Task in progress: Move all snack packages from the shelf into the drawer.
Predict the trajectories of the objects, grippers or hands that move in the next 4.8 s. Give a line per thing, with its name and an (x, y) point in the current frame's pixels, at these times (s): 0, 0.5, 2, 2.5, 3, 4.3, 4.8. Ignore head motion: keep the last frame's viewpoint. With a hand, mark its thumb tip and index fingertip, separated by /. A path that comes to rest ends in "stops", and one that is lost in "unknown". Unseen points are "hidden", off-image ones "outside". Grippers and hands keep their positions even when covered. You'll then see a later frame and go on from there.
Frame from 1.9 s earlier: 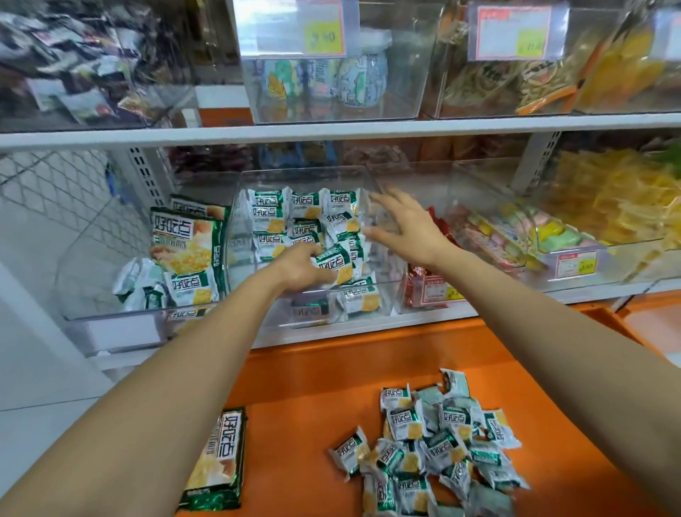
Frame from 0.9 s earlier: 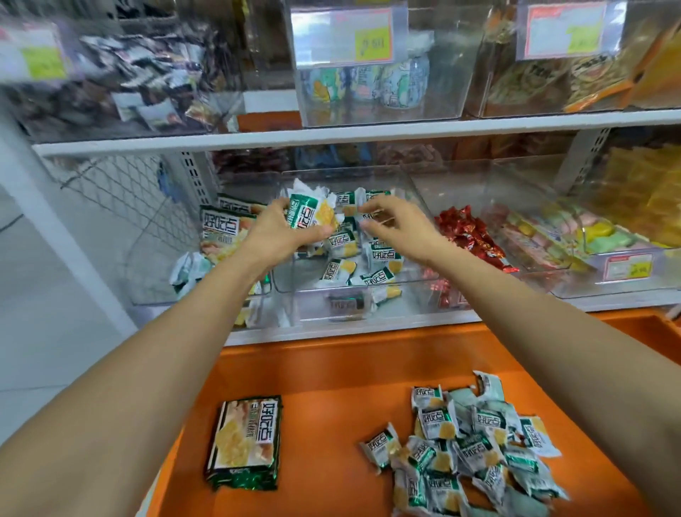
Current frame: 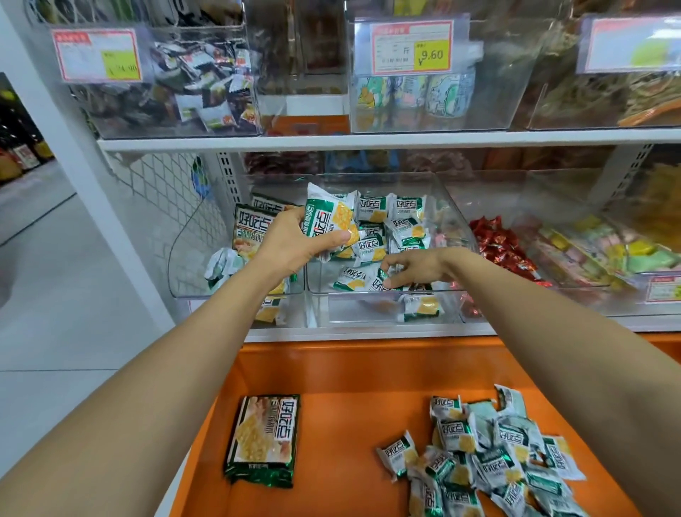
small green-white snack packet: (379, 279) (397, 284) hidden hidden hidden hidden hidden
bunch of small green-white snack packets: hidden hidden (416, 258) (416, 258) (400, 270) (467, 203) (542, 269)
small green-white snack packet: hidden hidden hidden hidden hidden (402, 286) (419, 241)
left hand: (349, 237)/(333, 232) (355, 242)/(334, 230) (447, 348)/(447, 347) (335, 257)/(332, 231) (331, 255)/(332, 232) (409, 286)/(387, 271) (438, 250)/(418, 229)
right hand: (381, 285)/(382, 279) (395, 286)/(391, 277) (466, 376)/(466, 385) (381, 253)/(389, 218) (394, 289)/(381, 236) (469, 231)/(454, 205) (590, 304)/(511, 271)

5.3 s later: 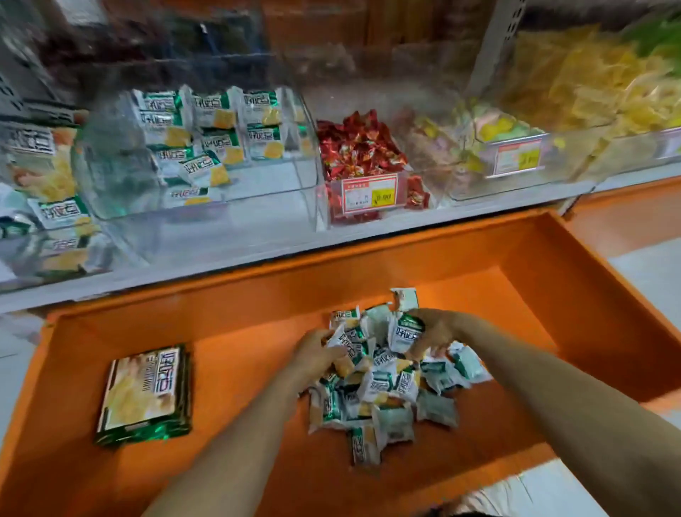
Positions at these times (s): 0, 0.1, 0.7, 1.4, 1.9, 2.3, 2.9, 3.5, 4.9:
bunch of small green-white snack packets: hidden hidden (171, 120) (171, 120) (179, 148) (194, 140) (209, 113) (388, 315) hidden
small green-white snack packet: hidden hidden hidden hidden hidden hidden (143, 145) (340, 317) hidden
bunch of small green-white snack packets: hidden hidden hidden hidden hidden hidden hidden (200, 190) (216, 192)
left hand: (350, 348)/(335, 328) (360, 351)/(352, 327) (181, 175)/(189, 174) (133, 176)/(139, 159) (132, 181)/(139, 164) (137, 179)/(132, 157) (151, 141)/(134, 107) (348, 331)/(348, 310) (132, 185)/(144, 179)
right hand: (411, 360)/(404, 313) (408, 354)/(408, 308) (268, 193)/(263, 204) (161, 156)/(186, 98) (159, 180)/(179, 143) (188, 151)/(206, 119) (200, 113)/(220, 128) (405, 330)/(414, 315) (216, 211)/(219, 166)

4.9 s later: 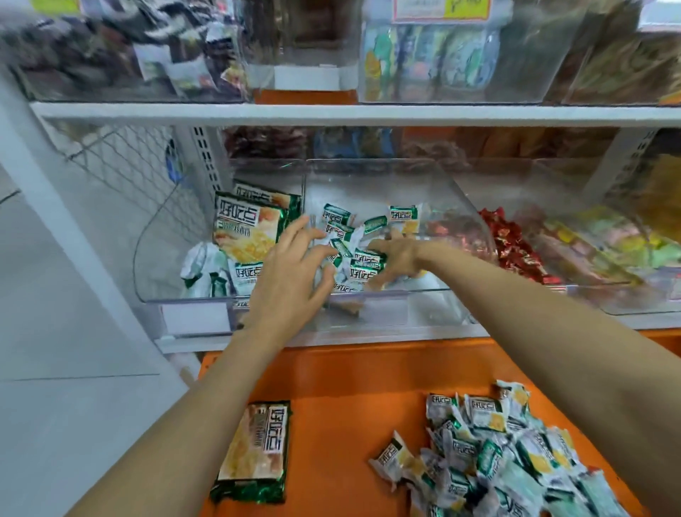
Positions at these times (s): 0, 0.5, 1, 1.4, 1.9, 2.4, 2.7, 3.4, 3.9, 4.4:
bunch of small green-white snack packets: (365, 268) (387, 237) (478, 374) (486, 456) hidden hidden hidden hidden hidden hidden
small green-white snack packet: hidden (384, 270) (572, 389) (542, 443) hidden hidden hidden hidden hidden hidden
bunch of small green-white snack packets: hidden hidden (387, 271) (387, 271) (387, 271) (345, 257) (347, 253) (310, 210) (283, 199) (284, 202)
small green-white snack packet: (336, 216) (336, 216) (336, 216) (336, 216) (336, 216) (336, 216) (336, 216) (336, 216) (336, 234) (340, 239)
left hand: (329, 263)/(332, 257) (358, 249)/(344, 224) (497, 363)/(462, 359) (496, 454)/(463, 411) (410, 296)/(412, 292) (328, 273)/(329, 255) (328, 273)/(330, 255) (335, 199)/(302, 193) (296, 185)/(272, 182) (299, 189)/(271, 188)
right hand: (365, 285)/(364, 242) (387, 253)/(389, 231) (561, 402)/(513, 357) (544, 446)/(532, 431) (474, 329)/(451, 330) (333, 265)/(345, 233) (341, 260)/(350, 245) (366, 223)/(359, 186) (335, 246)/(341, 199) (345, 244)/(347, 223)

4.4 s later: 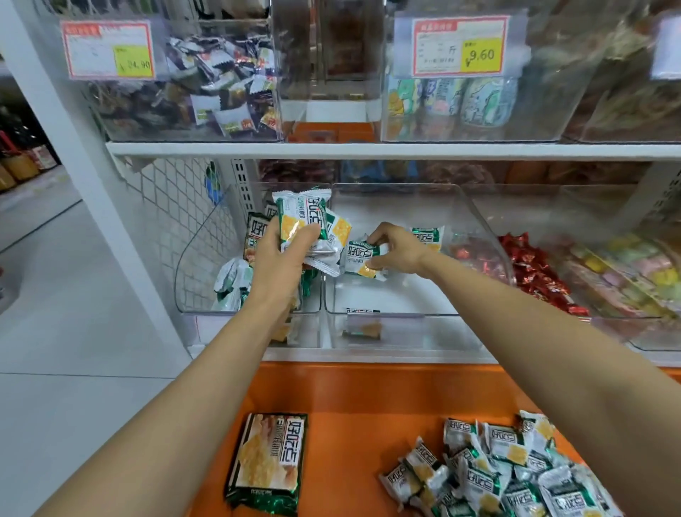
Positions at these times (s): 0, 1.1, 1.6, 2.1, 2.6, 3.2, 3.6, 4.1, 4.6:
bunch of small green-white snack packets: (311, 225) (520, 480) hidden hidden hidden hidden hidden hidden hidden
small green-white snack packet: (363, 259) (581, 468) hidden hidden hidden hidden hidden hidden hidden
small green-white snack packet: (398, 252) (398, 252) (398, 252) (387, 267) (404, 253) (378, 241) (327, 254) (385, 269) (495, 477)
small green-white snack packet: (427, 238) (427, 238) (427, 238) (427, 238) (425, 244) (373, 275) (347, 275) (401, 297) hidden
small green-white snack packet: (362, 324) (362, 324) (362, 324) (362, 324) (362, 324) (362, 324) (362, 324) (464, 264) (572, 480)
left hand: (325, 215)/(300, 211) (535, 479)/(499, 442) (377, 286)/(373, 272) (347, 285)/(354, 261) (346, 283)/(352, 263) (386, 236)/(377, 224) (325, 240)/(330, 243) (392, 253)/(387, 247) (504, 468)/(476, 438)
right hand: (367, 264)/(370, 244) (587, 483)/(573, 449) (432, 274)/(422, 269) (391, 273)/(398, 254) (406, 267)/(413, 237) (388, 271)/(371, 222) (362, 312)/(363, 304) (467, 271)/(457, 271) (570, 487)/(568, 464)

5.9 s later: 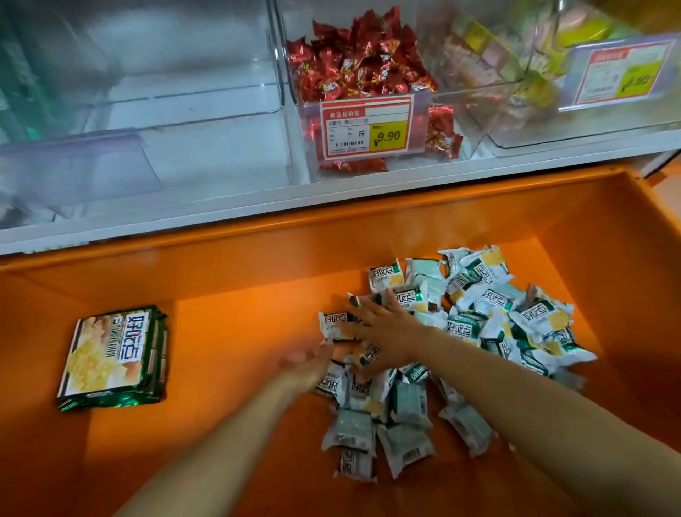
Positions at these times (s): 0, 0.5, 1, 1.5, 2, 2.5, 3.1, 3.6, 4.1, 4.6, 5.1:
pile of small green-white snack packets: (452, 346) (473, 347) (469, 335) (464, 335) (292, 354) stops
right hand: (354, 377)/(335, 321) (431, 356)/(414, 294) (361, 350)/(343, 318) (364, 421)/(324, 379) (224, 321)/(223, 297) outside outside outside outside outside outside

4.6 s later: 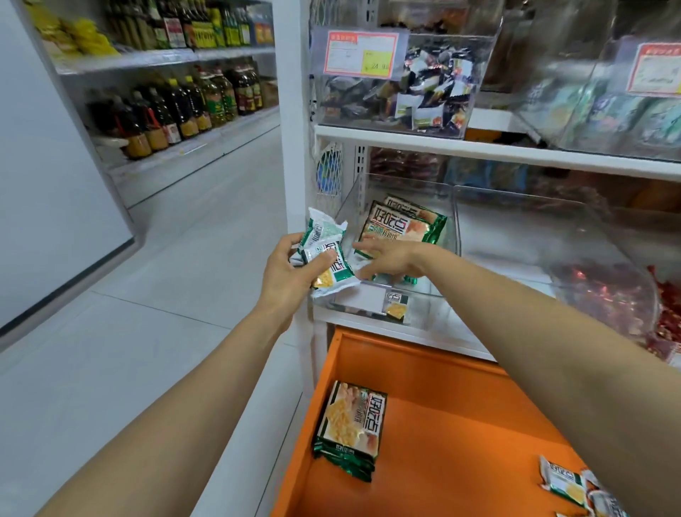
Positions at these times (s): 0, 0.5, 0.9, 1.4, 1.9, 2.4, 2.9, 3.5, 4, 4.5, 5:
bunch of small green-white snack packets: (325, 254) (316, 253) (423, 298) outside hidden hidden hidden hidden hidden hidden hidden
bunch of small green-white snack packets: (367, 263) (365, 252) (509, 319) outside hidden hidden hidden hidden hidden hidden hidden
small green-white snack packet: (396, 306) (396, 306) (396, 306) (396, 306) (396, 306) (396, 306) (395, 293) (591, 397) outside hidden hidden
left hand: (333, 253)/(314, 236) (326, 251)/(309, 238) (447, 302)/(419, 278) outside (596, 414)/(594, 408) (380, 301)/(374, 280) (360, 301)/(367, 273) (480, 341)/(486, 296) (526, 370)/(553, 321) (460, 315)/(464, 275) (362, 295)/(364, 261)
right hand: (355, 276)/(352, 246) (368, 253)/(368, 230) (532, 319)/(504, 281) outside (664, 443)/(637, 419) (403, 261)/(398, 254) (379, 301)/(392, 284) (601, 399)/(575, 376) outside/(649, 509) (563, 361)/(542, 360) (386, 234)/(401, 216)

